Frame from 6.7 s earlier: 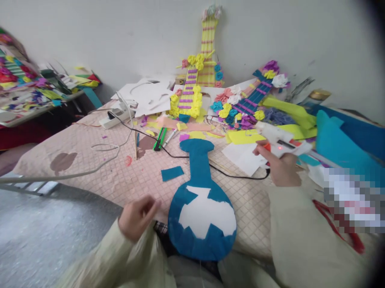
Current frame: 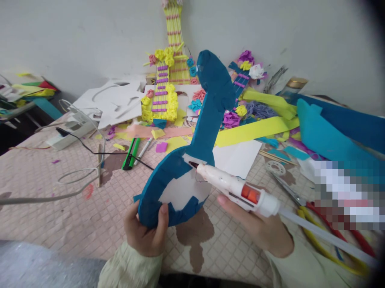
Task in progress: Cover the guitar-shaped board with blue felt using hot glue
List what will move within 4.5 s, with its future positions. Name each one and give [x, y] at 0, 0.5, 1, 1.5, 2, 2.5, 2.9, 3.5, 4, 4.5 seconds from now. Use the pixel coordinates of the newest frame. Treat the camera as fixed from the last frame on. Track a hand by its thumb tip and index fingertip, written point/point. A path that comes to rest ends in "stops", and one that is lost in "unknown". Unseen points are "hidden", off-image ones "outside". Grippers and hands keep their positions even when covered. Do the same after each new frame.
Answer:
guitar-shaped board with blue felt: [186, 166] [183, 162] [181, 162] [175, 161] [183, 182] [195, 210] [207, 240] [184, 230] stops
white hot glue gun: [236, 190] [239, 188] [239, 188] [269, 171] [245, 158] [222, 165] stops
small blue felt strip: [137, 198] [137, 198] [137, 198] [137, 198] [137, 198] [137, 198] [137, 198] [126, 206] [177, 232] [182, 220]
left hand: [163, 202]/[160, 214] [158, 203]/[141, 198] [156, 201]/[139, 197] [147, 195]/[136, 192] unknown
right hand: [220, 200]/[222, 202] [223, 198]/[221, 197] [224, 196]/[225, 201] [250, 179]/[245, 184] [234, 165]/[239, 172] [230, 188]/[221, 186] [236, 222]/[227, 207] [208, 207]/[204, 196] [189, 222]/[190, 219] [196, 215]/[197, 214]

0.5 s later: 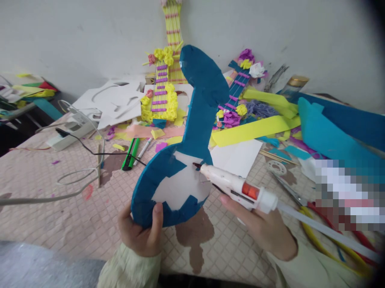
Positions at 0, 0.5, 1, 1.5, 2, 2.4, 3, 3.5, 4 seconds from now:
guitar-shaped board with blue felt: [182, 162] [180, 162] [174, 161] [183, 182] [194, 210] [207, 242] [184, 231] stops
white hot glue gun: [239, 189] [239, 188] [270, 171] [245, 158] [222, 165] stops
small blue felt strip: [139, 202] [139, 202] [139, 202] [139, 202] [139, 202] [139, 202] [125, 207] [176, 233] [181, 220]
left hand: [157, 204]/[141, 199] [156, 202]/[138, 197] [146, 196]/[135, 193] unknown
right hand: [223, 198]/[221, 198] [223, 197]/[225, 201] [250, 179]/[246, 185] [235, 165]/[239, 172] [230, 188]/[221, 186] [237, 223]/[227, 208] [208, 207]/[204, 196] [188, 223]/[190, 220] [196, 215]/[197, 215]

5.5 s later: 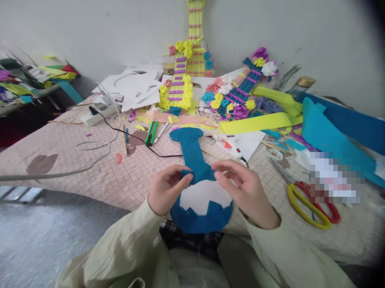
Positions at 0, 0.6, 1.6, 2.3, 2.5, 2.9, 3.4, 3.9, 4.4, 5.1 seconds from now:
thin wooden stick: [212, 156] [212, 156] [212, 156] [212, 156] [212, 156] [212, 156] [212, 156] [212, 156] [214, 155] [200, 176]
left hand: [195, 177]/[193, 174] [187, 176]/[185, 177] [184, 172]/[181, 174] [185, 171]/[180, 172] [182, 169]/[179, 168] [183, 173]/[187, 171] [183, 174]/[187, 172] [182, 174]/[186, 172] [188, 188]/[195, 177] [183, 185]/[189, 171]
right hand: [214, 175]/[208, 169] [208, 178]/[207, 182] [206, 172]/[206, 175] [206, 172]/[206, 175] [207, 172]/[206, 175] [207, 172]/[206, 175] [212, 171]/[209, 170] [216, 175]/[208, 170] [220, 158]/[217, 160] [215, 180]/[206, 178]

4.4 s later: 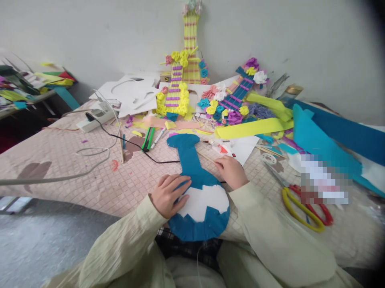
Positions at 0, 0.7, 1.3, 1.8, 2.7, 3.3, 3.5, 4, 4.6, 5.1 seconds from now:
thin wooden stick: [211, 160] [196, 182] [194, 182] [193, 184] [194, 178] [194, 175] [194, 175] [194, 178] [192, 187] [198, 197]
left hand: [185, 194]/[192, 183] [180, 192]/[186, 177] [180, 198]/[184, 178] [182, 203]/[185, 180] [191, 205]/[188, 174] [193, 196]/[187, 166] [193, 195]/[187, 165] [190, 203]/[185, 171] [184, 214]/[183, 184] [180, 196]/[186, 191]
right hand: [216, 163]/[213, 165] [211, 186]/[203, 184] [208, 193]/[200, 188] [208, 200]/[197, 186] [205, 196]/[198, 175] [204, 189]/[200, 166] [204, 186]/[201, 164] [205, 196]/[201, 172] [206, 212]/[201, 185] [221, 207]/[212, 204]

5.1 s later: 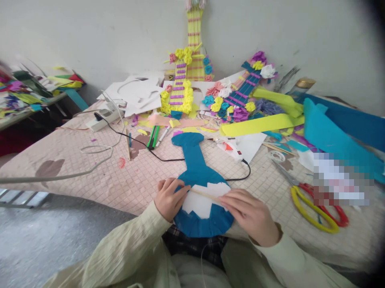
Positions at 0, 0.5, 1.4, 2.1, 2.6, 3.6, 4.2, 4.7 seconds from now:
guitar-shaped board with blue felt: [199, 187] [199, 187] [199, 187] [204, 189] [212, 159] [200, 117] stops
white hot glue gun: [230, 149] [230, 149] [230, 149] [232, 148] [291, 110] hidden [291, 124] [289, 125]
small blue felt strip: [197, 178] [197, 178] [197, 178] [197, 178] [210, 152] [199, 126] stops
thin wooden stick: [203, 194] [152, 152] [128, 166] stops
left hand: [185, 193]/[191, 188] [152, 166]/[157, 162] [113, 167]/[118, 167] [186, 193]/[181, 169] [200, 156]/[198, 146] [190, 129]/[196, 120] stops
right hand: [227, 204]/[217, 201] [290, 185]/[286, 188] [280, 177]/[285, 189] [231, 151]/[237, 154] [269, 118]/[274, 122] unknown

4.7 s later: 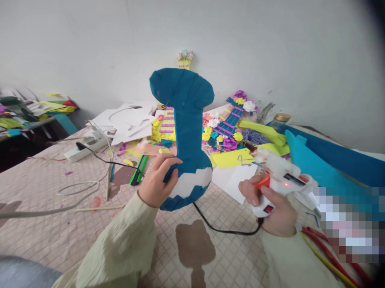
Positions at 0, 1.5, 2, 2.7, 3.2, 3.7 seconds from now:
guitar-shaped board with blue felt: [188, 156] [197, 157] [204, 150] [211, 163] [213, 163] [210, 160]
white hot glue gun: [282, 176] [257, 201] [255, 209] [245, 205] [242, 203] [242, 200]
small blue felt strip: [189, 166] [191, 172] [190, 170] [196, 174] [196, 175] [193, 174]
left hand: [176, 171]/[183, 163] [184, 179]/[180, 162] [181, 179]/[182, 169] [186, 183]/[189, 174] [186, 183]/[189, 174] [184, 180]/[186, 171]
right hand: [263, 186]/[252, 183] [232, 208]/[228, 200] [229, 214]/[229, 206] [224, 210]/[221, 207] [223, 210]/[219, 204] [224, 208]/[221, 202]

